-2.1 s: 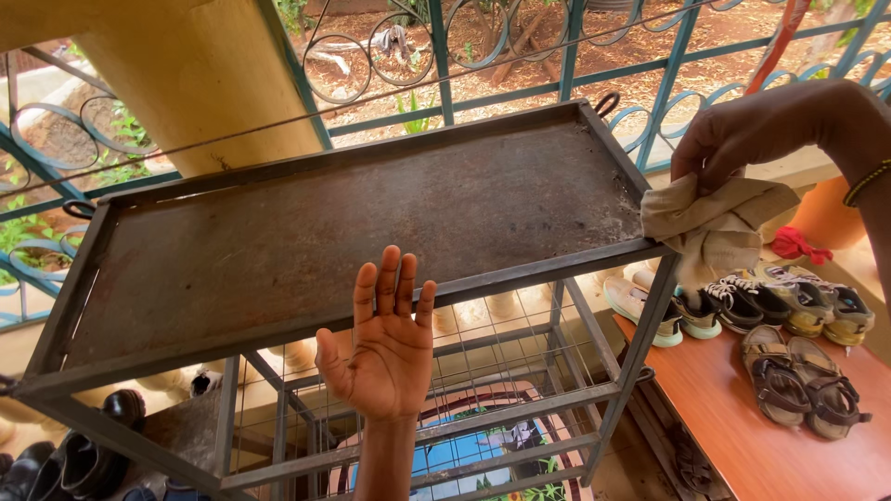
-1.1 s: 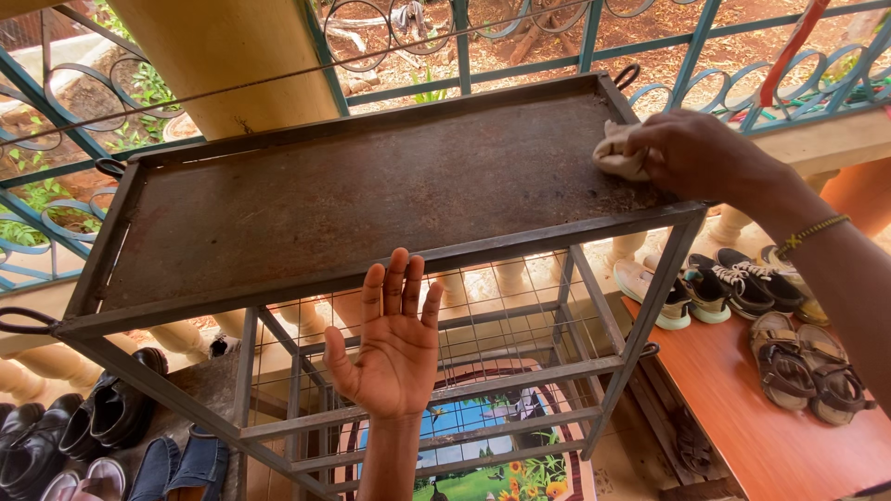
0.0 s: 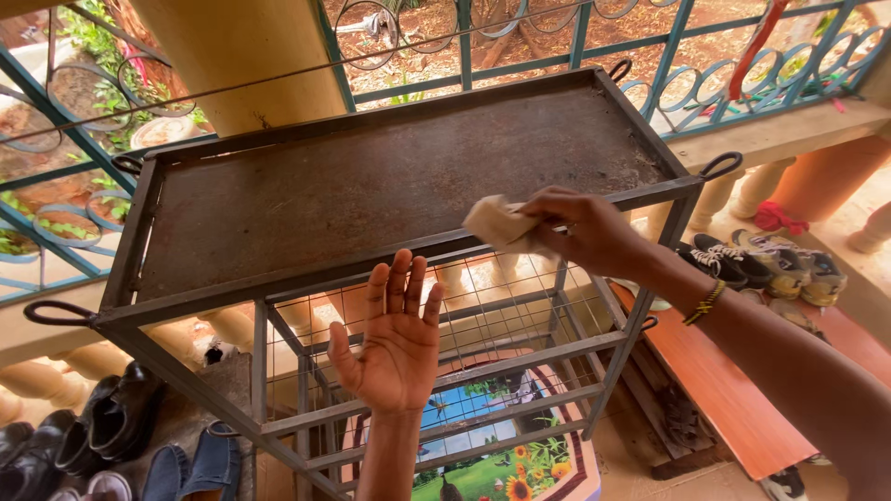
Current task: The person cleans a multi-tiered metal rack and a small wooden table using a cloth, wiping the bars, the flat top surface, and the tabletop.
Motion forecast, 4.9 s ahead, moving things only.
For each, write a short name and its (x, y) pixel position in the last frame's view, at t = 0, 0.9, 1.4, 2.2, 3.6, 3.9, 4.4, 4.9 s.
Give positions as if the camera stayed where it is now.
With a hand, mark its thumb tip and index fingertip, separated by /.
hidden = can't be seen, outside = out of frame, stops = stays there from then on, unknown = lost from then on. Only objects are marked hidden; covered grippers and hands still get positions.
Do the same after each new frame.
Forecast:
beige cleaning cloth: (498, 223) (721, 184) (691, 196) (610, 212) (669, 211) (662, 201) (577, 213) (597, 223)
left hand: (332, 323)/(382, 267) (336, 351)/(385, 300) (417, 351)/(458, 300) (500, 376)/(528, 317) (519, 383)/(547, 332) (507, 381)/(537, 333) (481, 381)/(511, 331) (467, 352)/(501, 310)
right hand: (530, 235)/(519, 224) (751, 189)/(746, 170) (723, 197)/(711, 181) (624, 216)/(613, 199) (701, 209)/(694, 196) (684, 197)/(677, 184) (599, 213)/(595, 195) (621, 224)/(614, 208)

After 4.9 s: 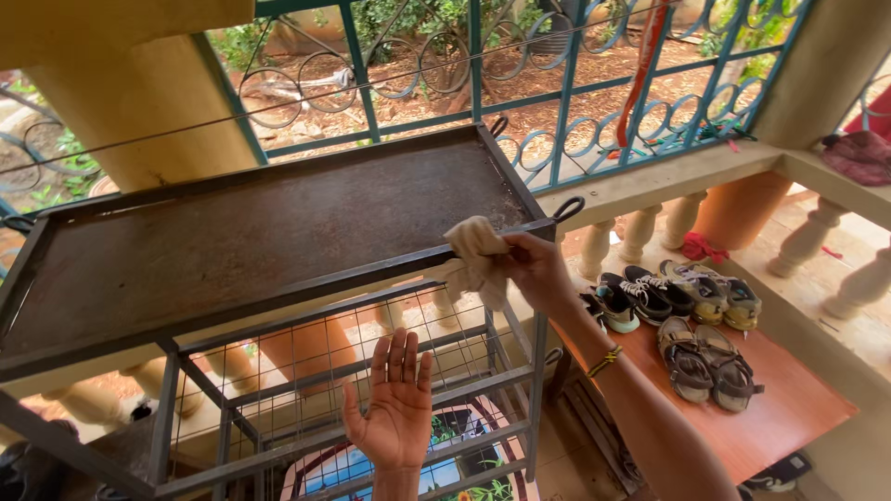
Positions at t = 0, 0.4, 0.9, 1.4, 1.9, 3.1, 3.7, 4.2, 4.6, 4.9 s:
beige cleaning cloth: (475, 257) (548, 275) (546, 381) (544, 414) (566, 322) (535, 393) (390, 444) (503, 399) (485, 383) (402, 404)
left hand: (345, 382)/(383, 341) (355, 360)/(396, 326) (369, 375)/(412, 342) (432, 399)/(465, 376) (454, 403)/(478, 383) (452, 428)/(469, 405) (383, 456)/(406, 423) (362, 456)/(385, 423) (327, 462)/(350, 426) (291, 488)/(313, 447)
right hand: (496, 257)/(489, 243) (568, 283)/(566, 267) (563, 386)/(563, 376) (553, 413)/(555, 405) (582, 333)/(584, 318) (537, 397)/(536, 388) (410, 445)/(401, 436) (519, 390)/(516, 381) (487, 394)/(484, 385) (402, 416)/(399, 407)

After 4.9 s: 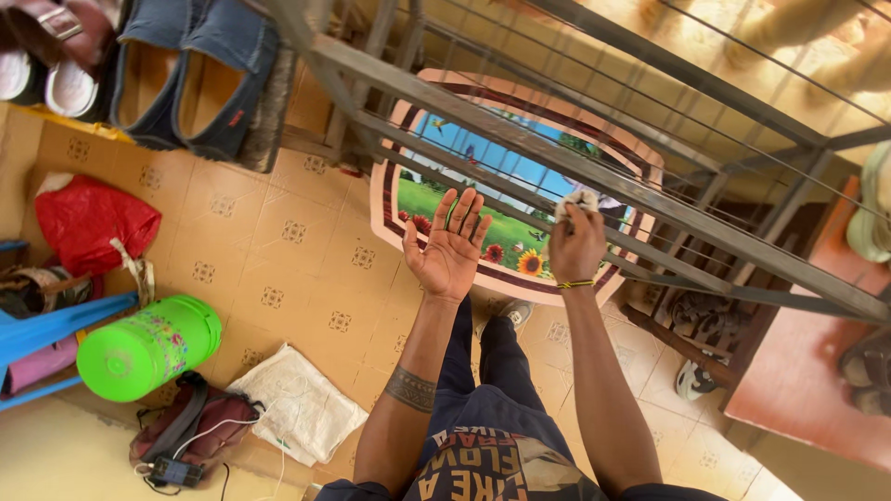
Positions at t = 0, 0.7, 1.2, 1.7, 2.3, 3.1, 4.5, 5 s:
beige cleaning cloth: (576, 206) (392, 132) (545, 206) (713, 286) (581, 186) (380, 77) outside (703, 79)
left hand: (407, 221)/(452, 189) (324, 230)/(361, 185) (385, 206)/(426, 172) (428, 203)/(473, 176) (409, 216)/(453, 185) (342, 236)/(371, 193) (378, 203)/(419, 168) (434, 193)/(476, 172)
right hand: (565, 219)/(570, 206) (407, 137)/(403, 123) (566, 211)/(568, 199) (737, 298)/(742, 291) (575, 196)/(581, 183) (409, 73)/(404, 60) outside (737, 102)/(729, 99)

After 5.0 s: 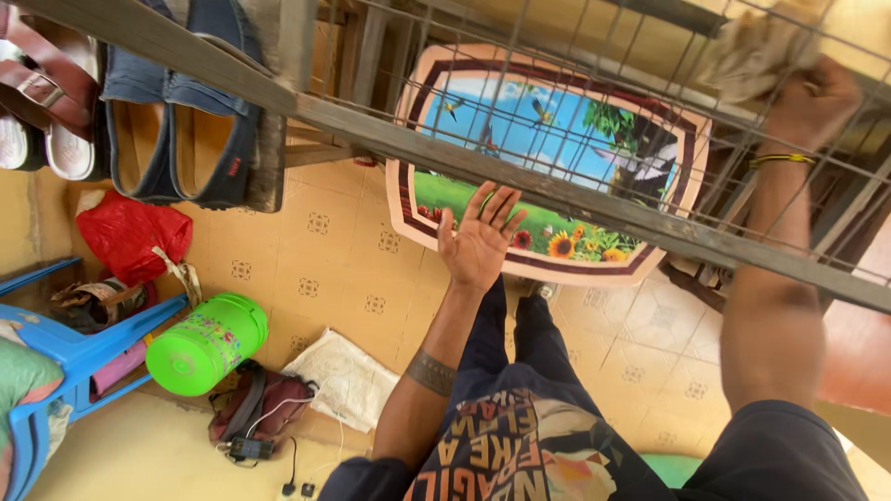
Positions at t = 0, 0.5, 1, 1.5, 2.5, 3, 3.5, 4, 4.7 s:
beige cleaning cloth: (759, 53) (878, 156) (754, 61) (559, 19) (762, 211) (716, 277) (597, 281) (724, 314) (805, 339)
left hand: (444, 209)/(490, 183) (497, 216)/(543, 200) (455, 238)/(499, 211) (425, 258)/(465, 227) (514, 272)/(563, 251) (564, 315)/(618, 294) (534, 356)/(586, 325) (635, 386)/(690, 367) (684, 395)/(737, 379)
right hand: (800, 80)/(791, 77) outside (762, 57)/(759, 50) outside (781, 226)/(786, 218) (708, 293)/(714, 283) (614, 296)/(611, 284) (735, 329)/(740, 316) (826, 338)/(817, 326)

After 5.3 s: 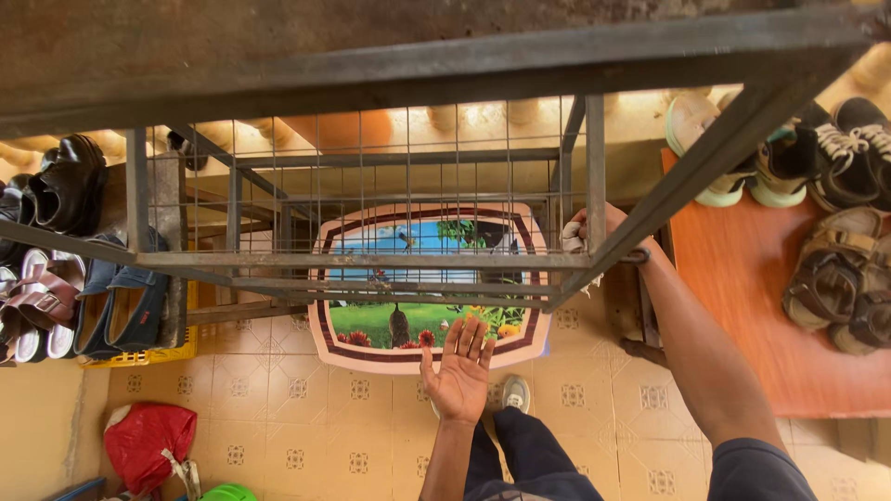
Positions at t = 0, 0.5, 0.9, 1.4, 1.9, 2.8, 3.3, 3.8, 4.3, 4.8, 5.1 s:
beige cleaning cloth: (575, 244) (560, 170) (562, 215) (585, 297) (555, 351) (510, 296) (549, 238) (547, 223) (528, 263) (510, 300) (539, 239)
left hand: (423, 347)/(457, 320) (413, 337)/(446, 311) (428, 334)/(461, 309) (457, 343)/(491, 321) (452, 350)/(487, 327) (422, 326)/(452, 312) (410, 328)/(440, 316) (386, 344)/(415, 328) (370, 350)/(396, 332) stops
right hand: (580, 234)/(572, 231) (575, 149)/(568, 148) (573, 229)/(563, 229) (592, 299)/(585, 292) (560, 349)/(555, 339) (506, 305)/(511, 306) (527, 268)/(532, 252) (531, 247)/(543, 233) (527, 291)/(539, 292) (517, 285)/(517, 287) (546, 237)/(548, 236)

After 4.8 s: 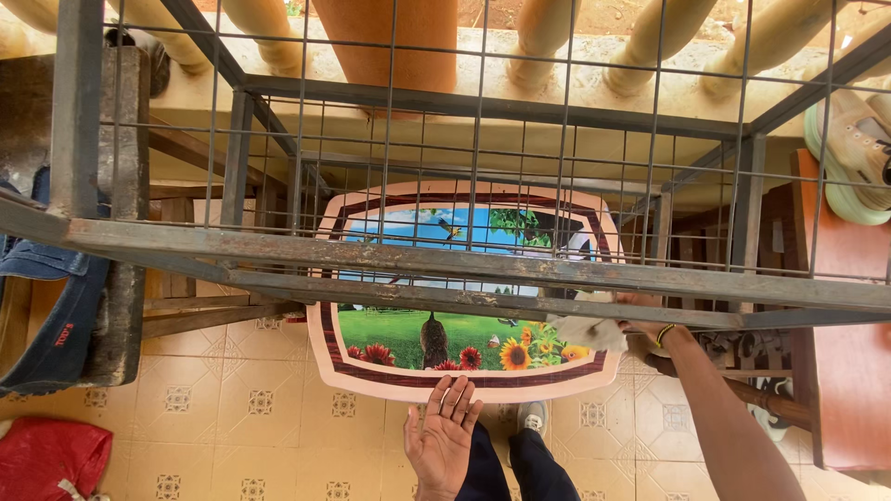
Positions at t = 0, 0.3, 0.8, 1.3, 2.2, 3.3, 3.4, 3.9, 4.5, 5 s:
beige cleaning cloth: (590, 327) (639, 251) (681, 211) (661, 207) (630, 201) (437, 242) (421, 246) (450, 198) (599, 136) (441, 172)
left hand: (411, 406)/(448, 377) (415, 401)/(450, 374) (414, 396)/(451, 369) (415, 397)/(449, 368) (421, 388)/(456, 363) (401, 393)/(431, 362) (403, 389)/(432, 360) (411, 388)/(439, 358) (405, 370)/(437, 343) (368, 382)/(401, 342)
right hand: (604, 309)/(600, 311) (653, 250)/(650, 248) (660, 238)/(670, 227) (520, 269)/(502, 269) (652, 209)/(651, 212) (463, 240)/(455, 237) (450, 247)/(439, 251) (495, 202)/(484, 197) (590, 163)/(599, 163) (438, 209)/(441, 203)

